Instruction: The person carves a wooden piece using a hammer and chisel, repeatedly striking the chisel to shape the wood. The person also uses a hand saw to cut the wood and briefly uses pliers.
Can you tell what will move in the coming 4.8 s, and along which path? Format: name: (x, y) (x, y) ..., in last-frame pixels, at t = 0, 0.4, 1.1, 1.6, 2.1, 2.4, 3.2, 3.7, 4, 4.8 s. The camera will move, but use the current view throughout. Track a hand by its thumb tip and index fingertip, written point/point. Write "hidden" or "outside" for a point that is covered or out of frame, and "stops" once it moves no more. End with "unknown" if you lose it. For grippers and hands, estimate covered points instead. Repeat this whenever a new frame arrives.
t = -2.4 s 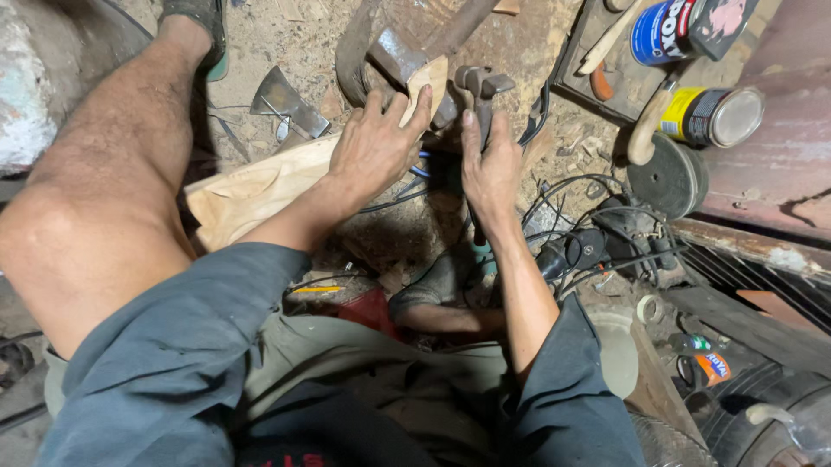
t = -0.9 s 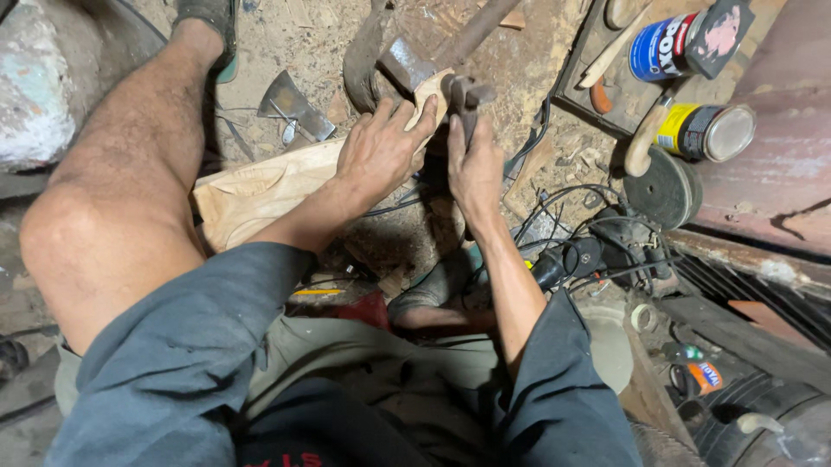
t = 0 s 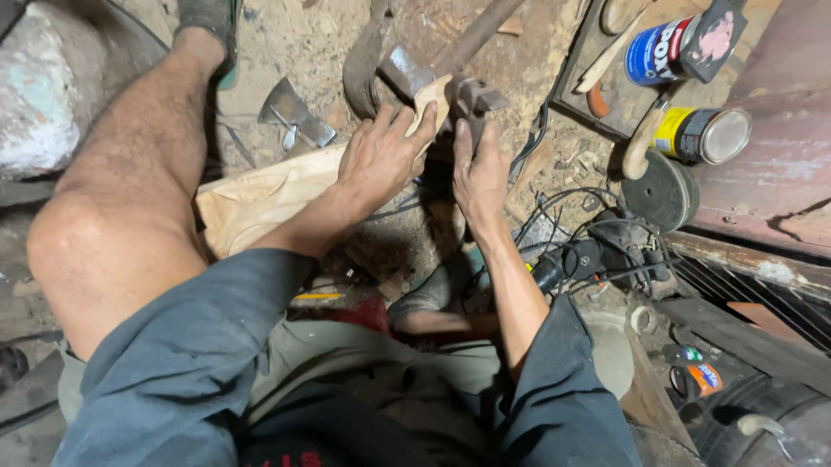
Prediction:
carved wooden piece: (312, 179) (309, 177) (368, 192) (371, 194) (369, 196) (370, 194) (317, 177) (312, 176) stops
small metal hammer: (474, 119) (464, 119) (500, 114) (451, 120) (468, 115) (469, 121) (502, 113) (454, 114) stops
left hand: (415, 163)/(432, 104) (416, 161)/(435, 103) (404, 99)/(393, 81) (406, 88)/(387, 69) (408, 89)/(388, 70) (408, 90)/(391, 73) (425, 152)/(408, 104) (420, 153)/(409, 109) stops
right hand: (462, 123)/(472, 123) (455, 128)/(466, 129) (486, 120)/(484, 124) (444, 129)/(457, 126) (455, 125)/(468, 108) (453, 129)/(466, 126) (488, 126)/(498, 111) (447, 128)/(456, 135) stops

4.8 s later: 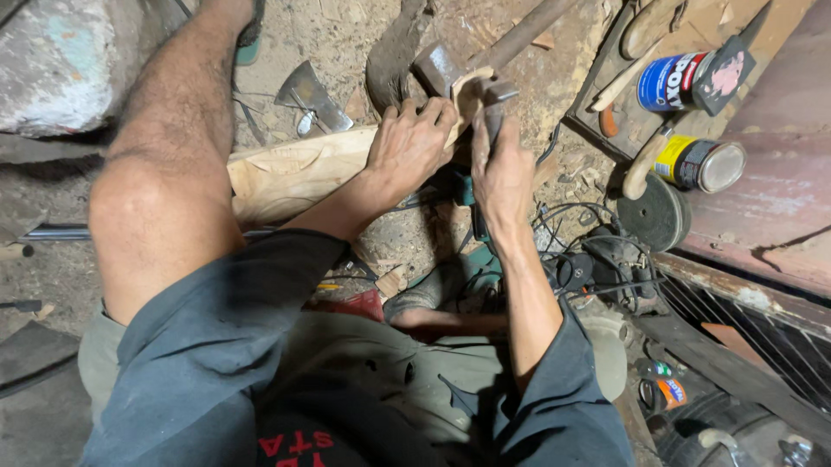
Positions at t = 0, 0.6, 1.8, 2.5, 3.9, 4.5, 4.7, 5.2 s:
carved wooden piece: (338, 158) (339, 160) (385, 175) (382, 175) (386, 171) (381, 174) (392, 173) (380, 176)
small metal hammer: (492, 114) (492, 115) (512, 125) (509, 118) (552, 111) (527, 111) (521, 112) (502, 105)
left hand: (444, 147)/(447, 106) (443, 146)/(448, 105) (439, 81)/(418, 62) (442, 81)/(420, 62) (425, 40)/(450, 71) (440, 73)/(456, 98) (422, 61)/(433, 78) (414, 52)/(400, 51)
right hand: (484, 129)/(488, 140) (480, 127)/(494, 136) (493, 132)/(501, 126) (492, 124)/(500, 127) (530, 114)/(522, 120) (509, 117)/(506, 119) (502, 120)/(498, 128) (486, 110)/(495, 103)

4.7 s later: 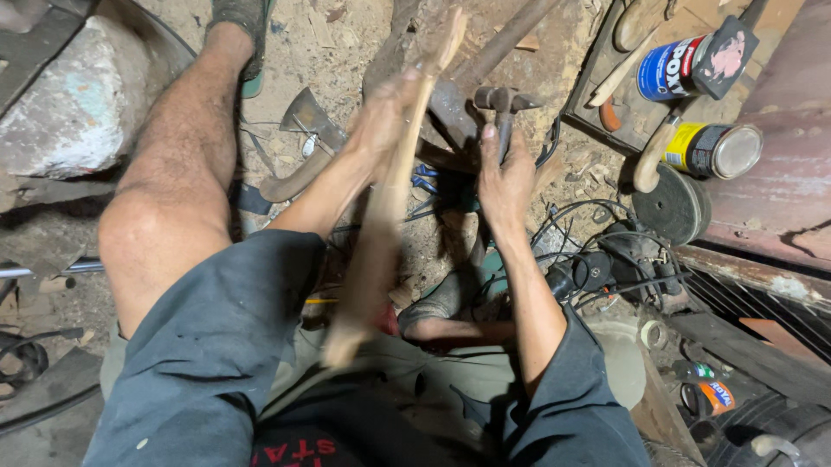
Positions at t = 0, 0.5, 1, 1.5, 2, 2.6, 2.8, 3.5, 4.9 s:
carved wooden piece: (390, 192) (377, 195) (376, 197) (408, 169) (412, 164) (428, 150) (428, 153) (399, 169) (410, 159)
small metal hammer: (504, 123) (481, 119) (462, 104) (514, 126) (498, 128) (496, 138) (496, 138) (496, 138) (471, 130)
left hand: (408, 83)/(422, 98) (398, 76)/(385, 76) (403, 76)/(387, 73) (408, 62)/(399, 46) (414, 61)/(414, 55) (428, 81)/(415, 51) (439, 88)/(400, 39) (418, 107)/(398, 79) (428, 101)/(412, 78)
right hand: (489, 132)/(488, 139) (470, 124)/(481, 116) (451, 107)/(456, 108) (500, 147)/(513, 139) (477, 131)/(482, 120) (427, 171)/(427, 144) (423, 176)/(430, 145) (483, 155)/(528, 141) (463, 145)/(471, 148)

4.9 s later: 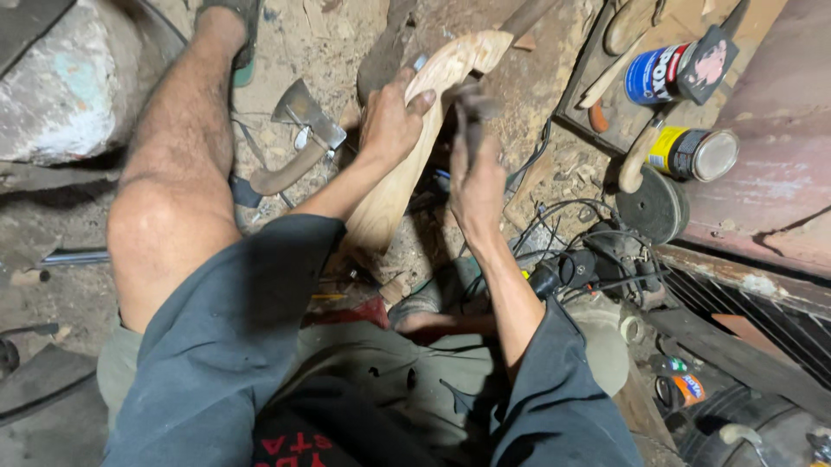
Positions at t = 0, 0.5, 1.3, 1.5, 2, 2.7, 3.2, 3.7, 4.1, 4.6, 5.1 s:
carved wooden piece: (409, 156) (431, 156) (412, 163) (414, 157) (414, 160) (442, 125) (462, 145) (459, 104) (408, 79) (381, 94) (359, 86)
small metal hammer: (473, 127) (490, 140) (502, 131) (493, 127) (474, 108) (528, 156) hidden hidden hidden hidden hidden
left hand: (428, 97)/(412, 75) (430, 110)/(428, 115) (435, 125)/(418, 98) (436, 119)/(420, 95) (438, 122)/(426, 99) (447, 128)/(441, 99) (484, 143)/(486, 124) (472, 195)/(456, 171) (458, 157)/(463, 149) (409, 129)/(414, 93) (369, 105)/(366, 75)
right hand: (463, 142)/(471, 145) (454, 156)/(467, 140) (474, 152)/(484, 150) (481, 141)/(490, 145) (465, 127)/(474, 139) (511, 151)/(547, 144) (475, 211)/(491, 175) (533, 195)/(528, 157) (487, 207)/(454, 187) (398, 225)/(389, 217) (424, 212)/(430, 203)

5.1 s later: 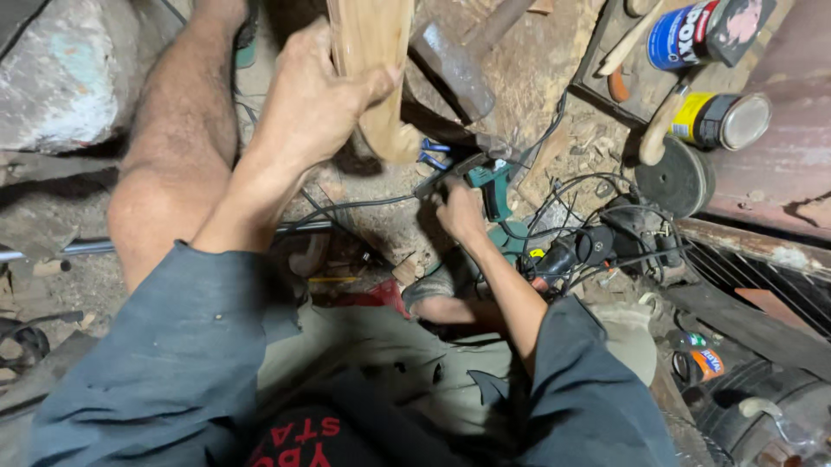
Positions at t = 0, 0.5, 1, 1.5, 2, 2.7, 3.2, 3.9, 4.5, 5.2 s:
carved wooden piece: (374, 52) (388, 49) (381, 65) (359, 77) (421, 92) (403, 78) (405, 85) (416, 94) (414, 91) (399, 93)
blue-handled pliers: (432, 153) (432, 153) (432, 153) (419, 163) hidden hidden (458, 192) (446, 193) stops
left hand: (385, 73)/(381, 41) (407, 73)/(392, 12) (400, 53)/outside (328, 6)/(412, 16) (402, 44)/outside (389, 51)/outside (400, 45)/outside (418, 76)/outside (414, 88)/outside (400, 72)/outside
right hand: (435, 191)/(441, 182) (430, 180)/(429, 159) (436, 181)/(444, 156) (429, 187)/(441, 157) (439, 191)/(454, 177) (397, 185)/(390, 178) (460, 215)/(471, 199) (457, 209)/(472, 186) (479, 213)/(475, 193) (461, 218)/(469, 204)

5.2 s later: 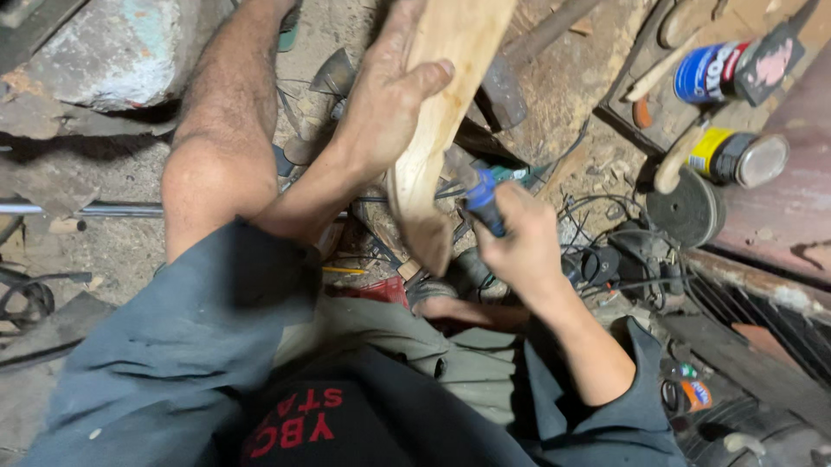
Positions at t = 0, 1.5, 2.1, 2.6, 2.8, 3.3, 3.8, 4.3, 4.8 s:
carved wooden piece: (444, 91) (493, 41) (501, 27) (493, 18) (499, 12) (499, 14) (504, 10) stops
small metal hammer: hidden (516, 167) (516, 99) (525, 88) (527, 79) (525, 79) (523, 80) (514, 88) (509, 85)
blue-handled pliers: (478, 192) (411, 224) stops
left hand: (449, 71)/outside (491, 27)/outside (476, 73)/(449, 32) (466, 54)/(459, 30) (465, 47)/(443, 7) (466, 54)/(443, 18) stops
right hand: (483, 221)/(493, 208) (503, 179)/(517, 178) (505, 107)/(519, 90) (515, 91)/(524, 87) (516, 82)/(526, 80) (514, 82)/(520, 71) (509, 82)/(524, 66) (502, 91)/(515, 89) (505, 93)/(523, 70)

